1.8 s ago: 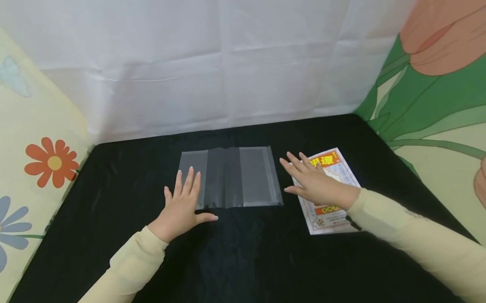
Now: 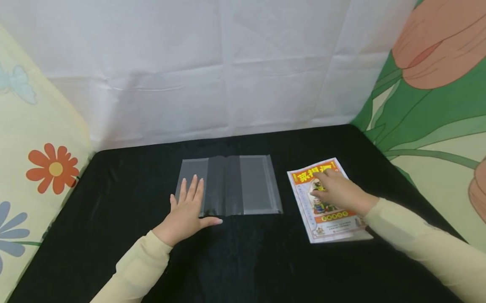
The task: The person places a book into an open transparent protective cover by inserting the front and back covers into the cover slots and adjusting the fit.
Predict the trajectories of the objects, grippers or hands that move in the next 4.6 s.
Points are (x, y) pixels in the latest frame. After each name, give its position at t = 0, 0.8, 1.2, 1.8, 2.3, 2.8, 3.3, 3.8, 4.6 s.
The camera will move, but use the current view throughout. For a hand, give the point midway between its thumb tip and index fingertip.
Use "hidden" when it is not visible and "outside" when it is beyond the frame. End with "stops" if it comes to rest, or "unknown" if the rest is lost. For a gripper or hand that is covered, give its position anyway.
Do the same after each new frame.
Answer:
right hand: (323, 185) (341, 186) (342, 190) stops

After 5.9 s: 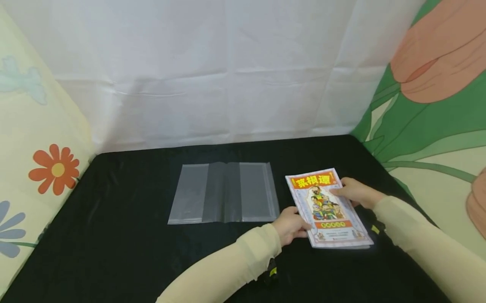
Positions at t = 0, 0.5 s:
colorful illustrated paperback book: (327, 206) (317, 199)
left hand: (322, 220) (308, 212)
right hand: (343, 191) (339, 177)

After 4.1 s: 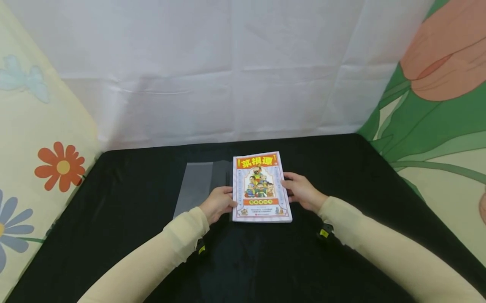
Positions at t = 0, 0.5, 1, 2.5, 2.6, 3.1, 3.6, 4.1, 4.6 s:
left hand: (247, 196) (242, 197) (242, 193) (236, 188) (234, 188) (214, 194) (206, 194) (212, 192) (212, 195)
right hand: (291, 177) (286, 177) (285, 179) (283, 183) stops

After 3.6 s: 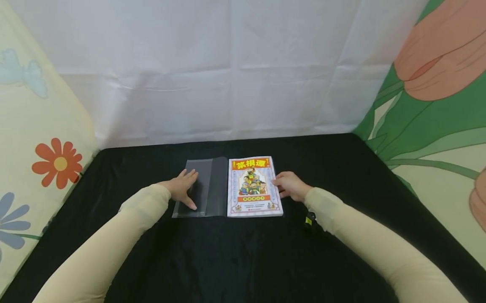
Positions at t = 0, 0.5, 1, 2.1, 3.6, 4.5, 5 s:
right hand: (282, 182) (282, 181) (282, 181) (275, 160) (246, 156) (235, 183) (234, 186)

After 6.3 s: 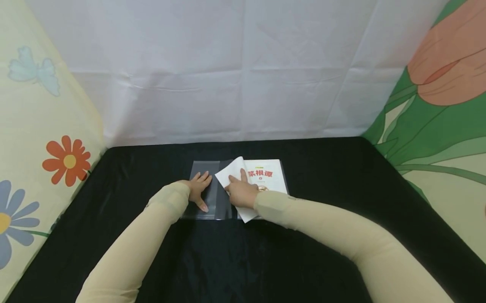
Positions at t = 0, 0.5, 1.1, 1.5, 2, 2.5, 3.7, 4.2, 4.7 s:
right hand: (238, 193) (233, 181) (229, 182) (230, 187) (228, 184) (226, 185) (228, 184) (227, 185) (226, 189)

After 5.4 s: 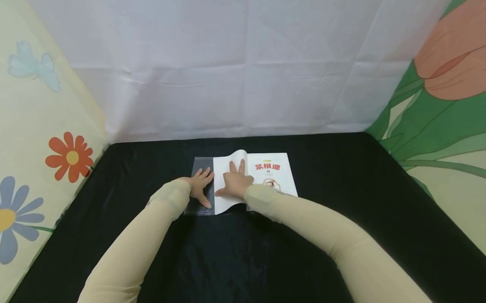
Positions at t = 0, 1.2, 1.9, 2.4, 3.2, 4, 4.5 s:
right hand: (229, 185) (243, 175) (242, 178) unknown

